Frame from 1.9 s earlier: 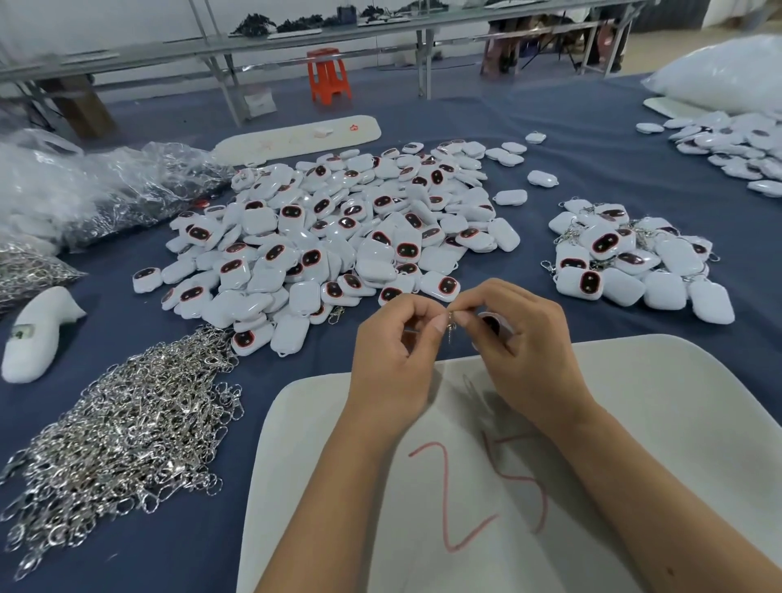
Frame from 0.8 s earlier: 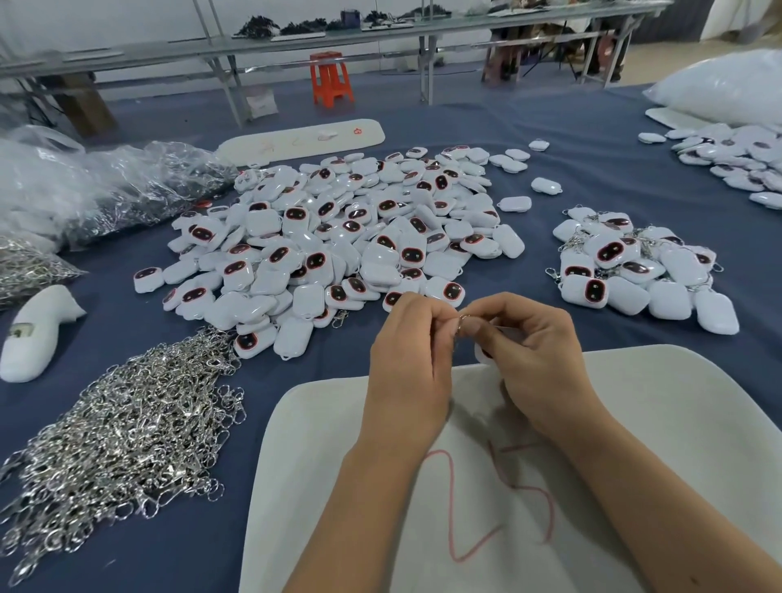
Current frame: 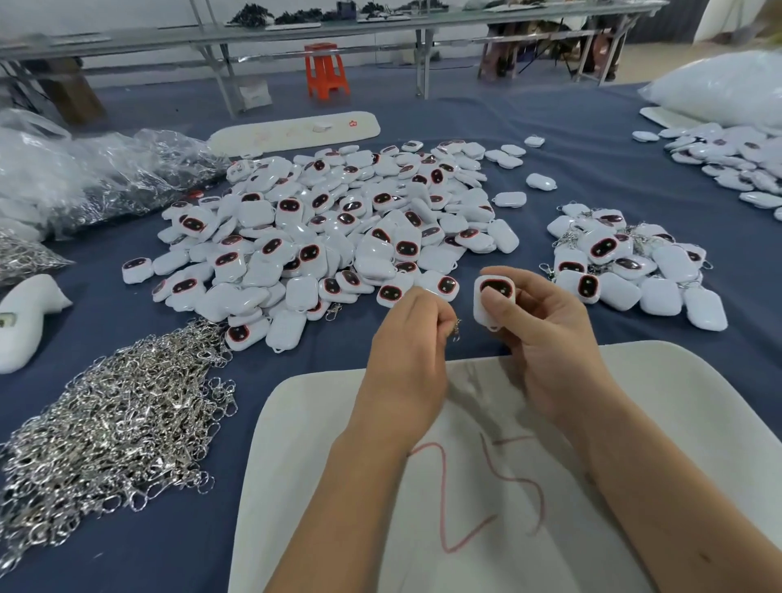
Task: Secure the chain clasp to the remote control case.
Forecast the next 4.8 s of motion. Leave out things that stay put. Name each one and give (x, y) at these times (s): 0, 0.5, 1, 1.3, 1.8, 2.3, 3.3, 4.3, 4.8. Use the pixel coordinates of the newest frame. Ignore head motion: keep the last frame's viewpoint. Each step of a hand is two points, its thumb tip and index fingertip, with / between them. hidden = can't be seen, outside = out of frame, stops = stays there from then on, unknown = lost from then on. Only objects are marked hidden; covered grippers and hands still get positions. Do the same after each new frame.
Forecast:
white remote control case: (494, 301) (501, 312) (497, 314) (500, 311) (514, 305) (492, 304) (498, 306) (507, 324) (507, 320)
metal chain clasp: (456, 330) (471, 354) (470, 353) (468, 351) (464, 348) (473, 338) (479, 353) (464, 328) (462, 319)
left hand: (427, 328)/(442, 331) (457, 332)/(469, 340) (449, 347)/(467, 344) (451, 324)/(462, 335) (450, 325)/(470, 335) (459, 339)/(467, 343) (467, 341)/(459, 329) (454, 326)/(446, 317) (454, 326)/(464, 320)
right hand: (485, 294)/(483, 276) (482, 298)/(491, 294) (480, 299)/(491, 293) (488, 290)/(499, 293) (502, 284)/(510, 285) (480, 296)/(485, 282) (485, 299)/(489, 283) (464, 319)/(457, 326) (471, 311)/(470, 316)

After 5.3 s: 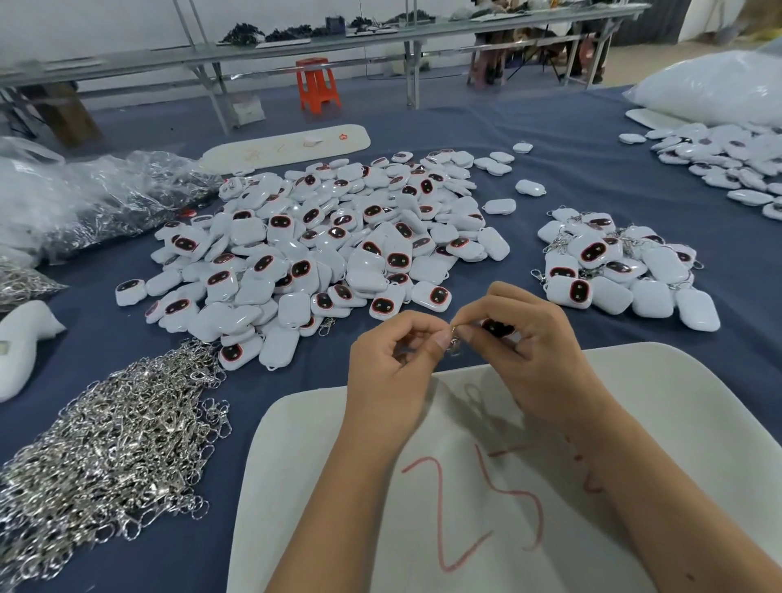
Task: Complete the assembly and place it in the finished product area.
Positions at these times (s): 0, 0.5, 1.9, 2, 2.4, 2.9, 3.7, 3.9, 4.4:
white remote control case: (499, 330) (499, 327) (487, 328) (494, 307) (476, 312) (471, 321) (484, 320) stops
left hand: (445, 334)/(453, 335) (437, 331)/(448, 333) (420, 328)/(435, 333) (420, 343)/(440, 340) (438, 347)/(450, 352) (450, 345)/(453, 357) (445, 342)/(444, 336) (452, 330)/(451, 332) (451, 332)/(460, 327)
right hand: (461, 326)/(455, 332) (457, 325)/(453, 328) (481, 300)/(461, 301) (494, 306)/(476, 275) (468, 311)/(479, 294) (459, 320)/(470, 298) (478, 320)/(486, 305) (478, 315)/(484, 303) (473, 316)/(479, 305)

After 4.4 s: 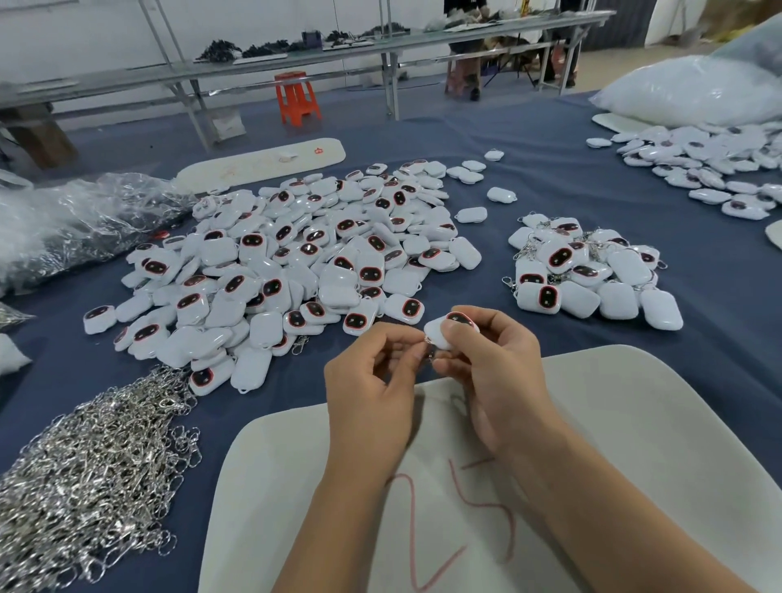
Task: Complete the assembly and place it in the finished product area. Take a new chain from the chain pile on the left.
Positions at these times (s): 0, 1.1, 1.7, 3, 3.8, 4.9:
white remote control case: (450, 329) (444, 324) (434, 336) (435, 318) (447, 325) (450, 332)
metal chain clasp: (430, 352) (419, 353) (415, 362) (417, 345) (420, 345) (405, 360)
left hand: (419, 346)/(426, 341) (414, 343)/(425, 342) (402, 364)/(412, 370) (403, 336)/(404, 329) (408, 349)/(417, 347) (420, 353)/(431, 352)
right hand: (442, 327)/(448, 316) (434, 321)/(448, 309) (425, 337)/(443, 330) (431, 318)/(442, 309) (441, 320)/(451, 315) (452, 310)/(448, 317)

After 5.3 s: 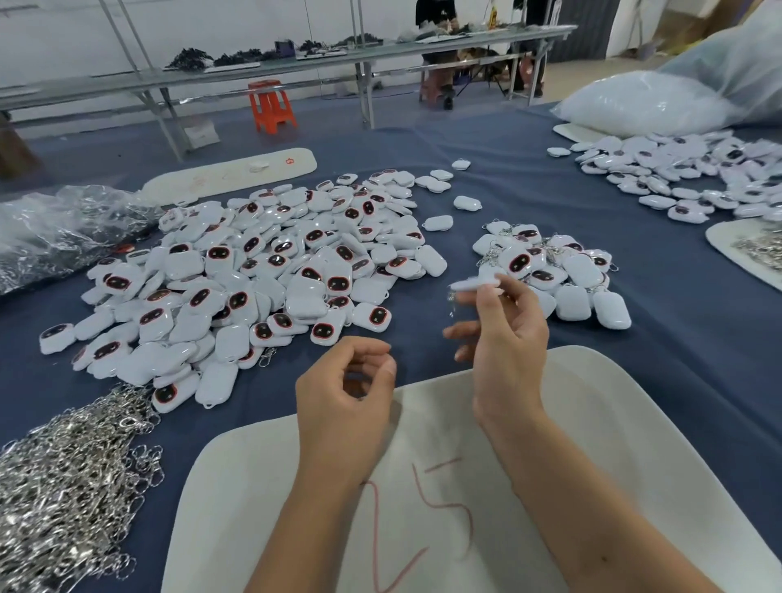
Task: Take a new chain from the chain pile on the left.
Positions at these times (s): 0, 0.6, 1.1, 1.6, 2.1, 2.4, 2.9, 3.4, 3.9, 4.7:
white remote control case: (474, 284) (504, 286) stops
metal chain clasp: (452, 304) (469, 290) stops
white remote control case: (328, 326) (328, 326) (306, 345) (314, 347) (322, 350) (327, 352) (410, 357) (403, 364) (405, 360) (408, 360)
metal chain clasp: hidden hidden hidden hidden hidden (274, 362) (357, 354) (354, 359) (357, 352) (362, 354)
left hand: (387, 362)/(393, 354) (299, 360)/(303, 340) (240, 372)/(238, 352) (76, 447)/(74, 426) (112, 422)/(107, 402) (233, 354)/(224, 342) (345, 356)/(361, 350) (345, 360)/(354, 358) (346, 355)/(355, 359) (348, 354)/(358, 363)
right hand: (482, 287)/(488, 276) (338, 351)/(334, 342) (299, 347)/(302, 346) (140, 468)/(160, 443) (158, 407)/(162, 407) (278, 366)/(277, 365) (362, 351)/(370, 330) (353, 364)/(363, 342) (362, 355)/(357, 362) (367, 356)/(364, 372)

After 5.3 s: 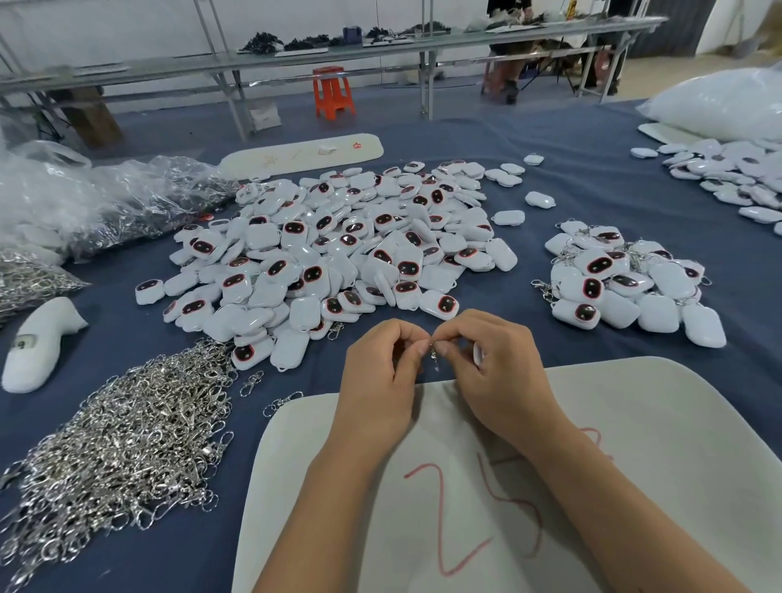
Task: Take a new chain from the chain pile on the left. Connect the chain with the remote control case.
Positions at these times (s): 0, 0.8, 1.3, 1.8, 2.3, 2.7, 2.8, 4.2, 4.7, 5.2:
white remote control case: (477, 353) (486, 346) (484, 349) (472, 316) (468, 329) (466, 330) (465, 331) (499, 339) (473, 353) (491, 341)
metal chain clasp: (434, 355) (437, 347) (432, 349) (443, 358) (446, 365) (442, 361) (442, 362) (460, 368) (422, 339) (435, 339)
left hand: (418, 342)/(430, 348) (426, 332)/(436, 344) (418, 338)/(429, 347) (424, 346)/(436, 356) (429, 347)/(439, 359) (422, 350)/(434, 360) (420, 351)/(433, 361) (447, 363)/(448, 361) (398, 340)/(407, 339) (425, 334)/(438, 337)
right hand: (444, 344)/(437, 348) (444, 335)/(440, 345) (437, 340)/(432, 345) (464, 318)/(468, 300) (459, 324)/(460, 315) (458, 324)/(461, 313) (458, 324)/(461, 313) (494, 317)/(478, 311) (427, 347)/(423, 339) (445, 339)/(442, 336)

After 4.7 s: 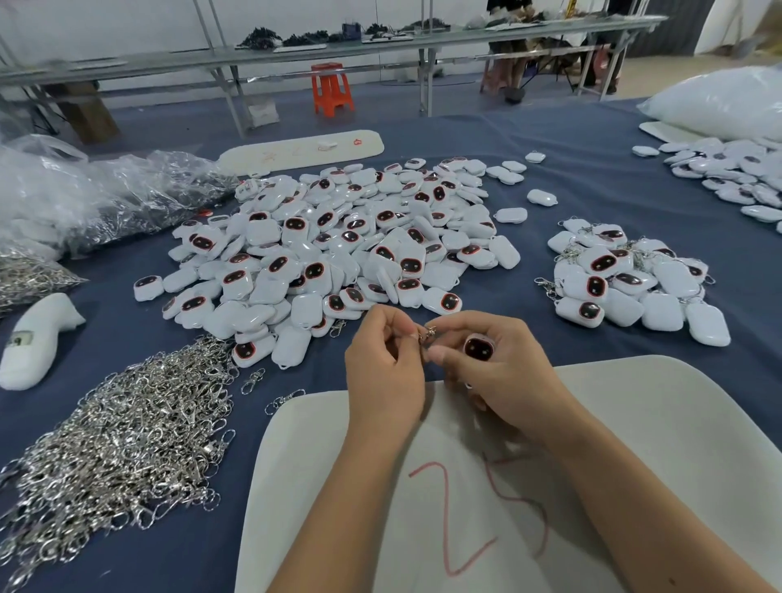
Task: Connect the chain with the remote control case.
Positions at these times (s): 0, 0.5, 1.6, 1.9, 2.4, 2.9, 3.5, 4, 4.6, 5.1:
white remote control case: (478, 351) (496, 339) (484, 343) (491, 340) (485, 343) (491, 341) (484, 347) (487, 344) (495, 317) (520, 314)
metal chain clasp: (426, 336) (440, 336) (441, 332) (444, 325) (445, 328) (452, 332) (443, 352) (446, 344) (456, 344) (464, 345)
left hand: (402, 337)/(411, 337) (429, 331)/(443, 335) (439, 336)/(441, 337) (440, 330)/(441, 328) (443, 336)/(441, 334) (444, 336)/(451, 335) (432, 340)/(443, 351) (433, 324)/(445, 335) (434, 331)/(442, 341) (452, 345)/(459, 355)
right hand: (431, 345)/(428, 336) (449, 337)/(447, 333) (458, 326)/(451, 331) (453, 329)/(449, 329) (457, 329)/(457, 332) (459, 332)/(448, 331) (456, 342)/(446, 346) (454, 335)/(446, 340) (478, 314)/(484, 285) (507, 304)/(521, 278)

